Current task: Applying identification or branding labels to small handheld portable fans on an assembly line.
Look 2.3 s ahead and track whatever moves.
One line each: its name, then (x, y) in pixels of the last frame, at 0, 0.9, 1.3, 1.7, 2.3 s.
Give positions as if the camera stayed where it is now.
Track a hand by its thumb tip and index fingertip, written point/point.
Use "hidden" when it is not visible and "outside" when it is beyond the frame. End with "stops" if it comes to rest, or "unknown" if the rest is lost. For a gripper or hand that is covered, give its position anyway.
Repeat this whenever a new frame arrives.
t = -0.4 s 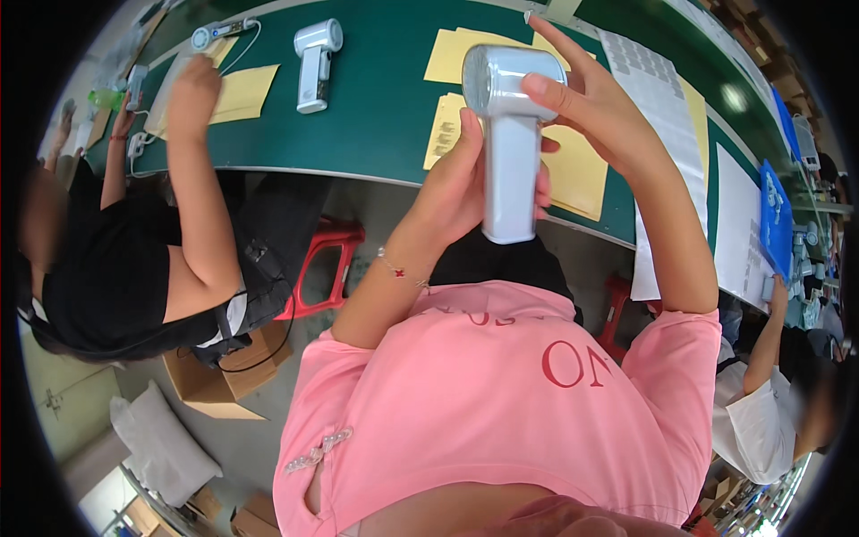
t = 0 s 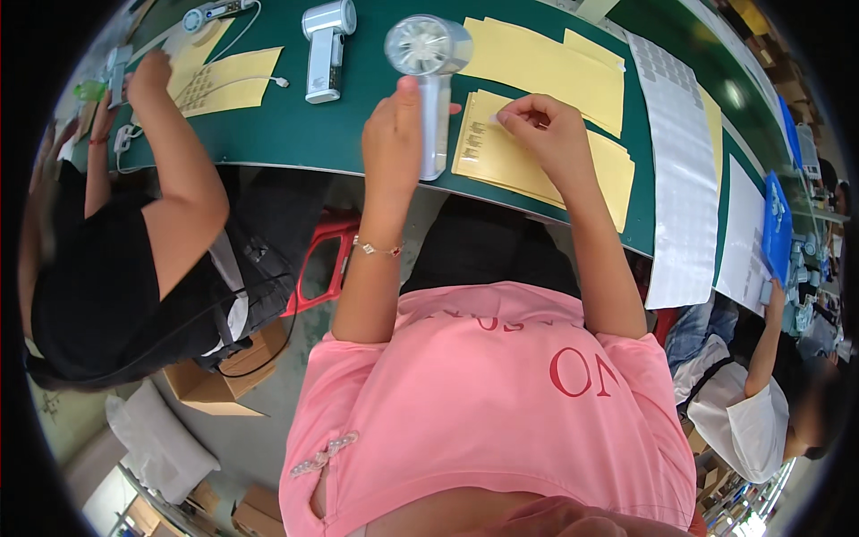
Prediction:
light blue handheld fan: (431, 91) (474, 93) (426, 80) (459, 104) (463, 117)
small oval sticker label: hidden hidden (509, 141) (480, 184) (476, 193)
left hand: (406, 75)/(447, 99) (461, 87)/(462, 118) (383, 61)/(446, 96) (401, 67)/(491, 100) (407, 70)/(497, 115)
right hand: (503, 116)/(507, 115) (500, 140)/(505, 139) (518, 138)/(518, 136) (491, 178)/(491, 171) (488, 193)/(492, 183)

